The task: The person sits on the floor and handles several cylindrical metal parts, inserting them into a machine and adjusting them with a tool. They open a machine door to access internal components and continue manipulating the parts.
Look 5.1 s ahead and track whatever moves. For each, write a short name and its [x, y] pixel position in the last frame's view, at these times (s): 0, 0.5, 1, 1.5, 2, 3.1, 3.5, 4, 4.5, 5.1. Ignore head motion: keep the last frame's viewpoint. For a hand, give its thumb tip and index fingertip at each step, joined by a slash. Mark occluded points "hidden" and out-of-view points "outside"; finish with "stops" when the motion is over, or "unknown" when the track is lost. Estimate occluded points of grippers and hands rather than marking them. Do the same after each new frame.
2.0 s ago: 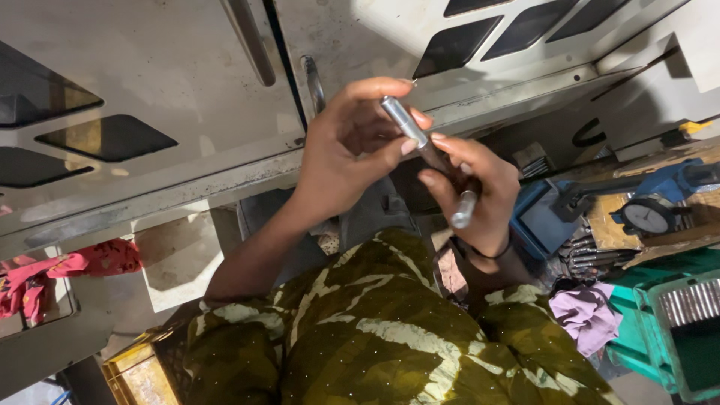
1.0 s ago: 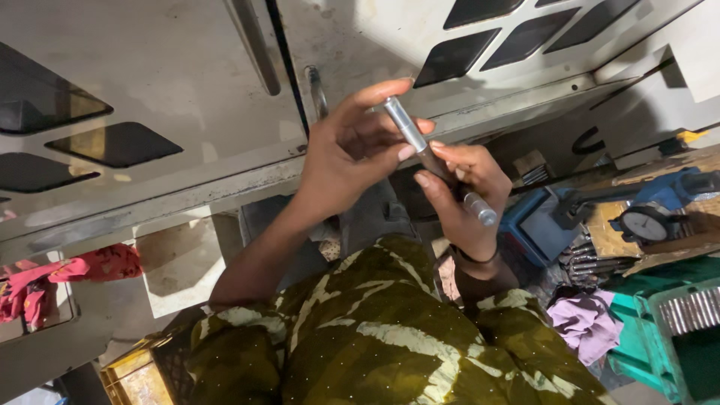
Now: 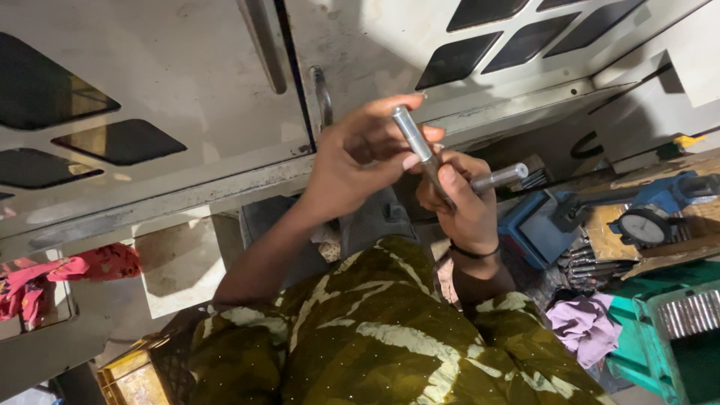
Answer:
steel shaft with polished ends: [429, 162] [428, 162] [427, 167] [421, 168] [442, 159] [455, 201] [446, 207] [420, 192] [442, 227] [452, 229]
steel shaft with polished ends: [468, 187] [467, 189] [463, 205] [458, 216] [471, 203] [478, 235] [471, 234] [545, 244] [519, 238] [539, 235]
left hand: [412, 156]/[416, 99] [410, 157]/[415, 106] [409, 163]/[414, 122] [406, 163]/[407, 128] [364, 115]/[377, 127] [445, 198]/[447, 186] [448, 206]/[451, 205] [408, 183]/[419, 193] [438, 215]/[441, 227] [453, 214]/[456, 230]
right hand: [448, 168]/[415, 168] [447, 172]/[415, 169] [432, 182]/[429, 162] [424, 183]/[430, 157] [444, 170]/[448, 154] [461, 213]/[454, 205] [450, 225]/[449, 226] [555, 241]/[540, 239] [527, 245]/[519, 231] [530, 235]/[533, 227]

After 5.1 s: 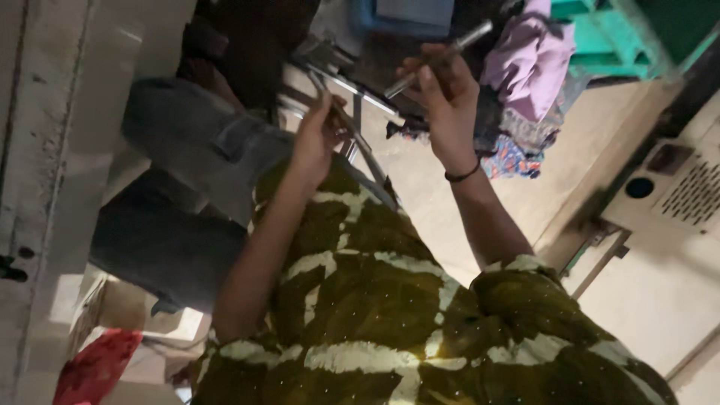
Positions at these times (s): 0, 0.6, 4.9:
steel shaft with polished ends: [340, 113] [345, 107] [349, 98]
steel shaft with polished ends: [439, 60] outside hidden
left hand: [327, 93]/[345, 109] [328, 95]/[345, 103] [333, 85]/[357, 95]
right hand: [426, 72]/[426, 50] outside outside

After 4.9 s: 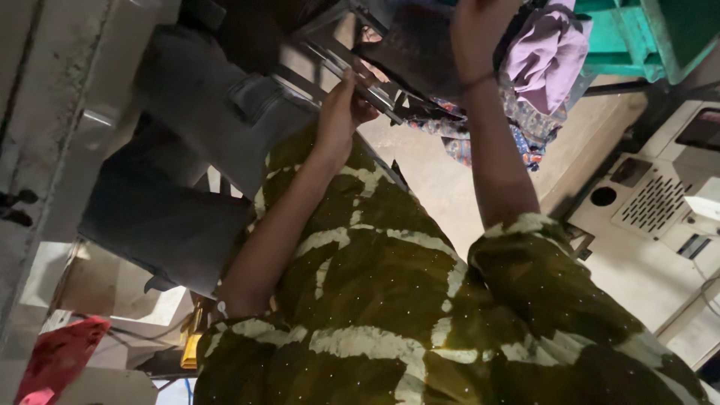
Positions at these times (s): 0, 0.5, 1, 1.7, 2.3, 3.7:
steel shaft with polished ends: [362, 90] [352, 105] [355, 111] [352, 73] [377, 70] hidden
steel shaft with polished ends: hidden [364, 71] [345, 71] [347, 87] [348, 99] [345, 100]
left hand: [348, 74]/[371, 87] [326, 71]/[369, 74] [304, 74]/[369, 60] [320, 78]/[366, 68] [326, 76]/[361, 81] [333, 80]/[357, 86]
right hand: outside [371, 107]/[379, 96] [348, 109]/[359, 74] [358, 107]/[360, 69] [384, 76]/[389, 65] outside/[481, 4]

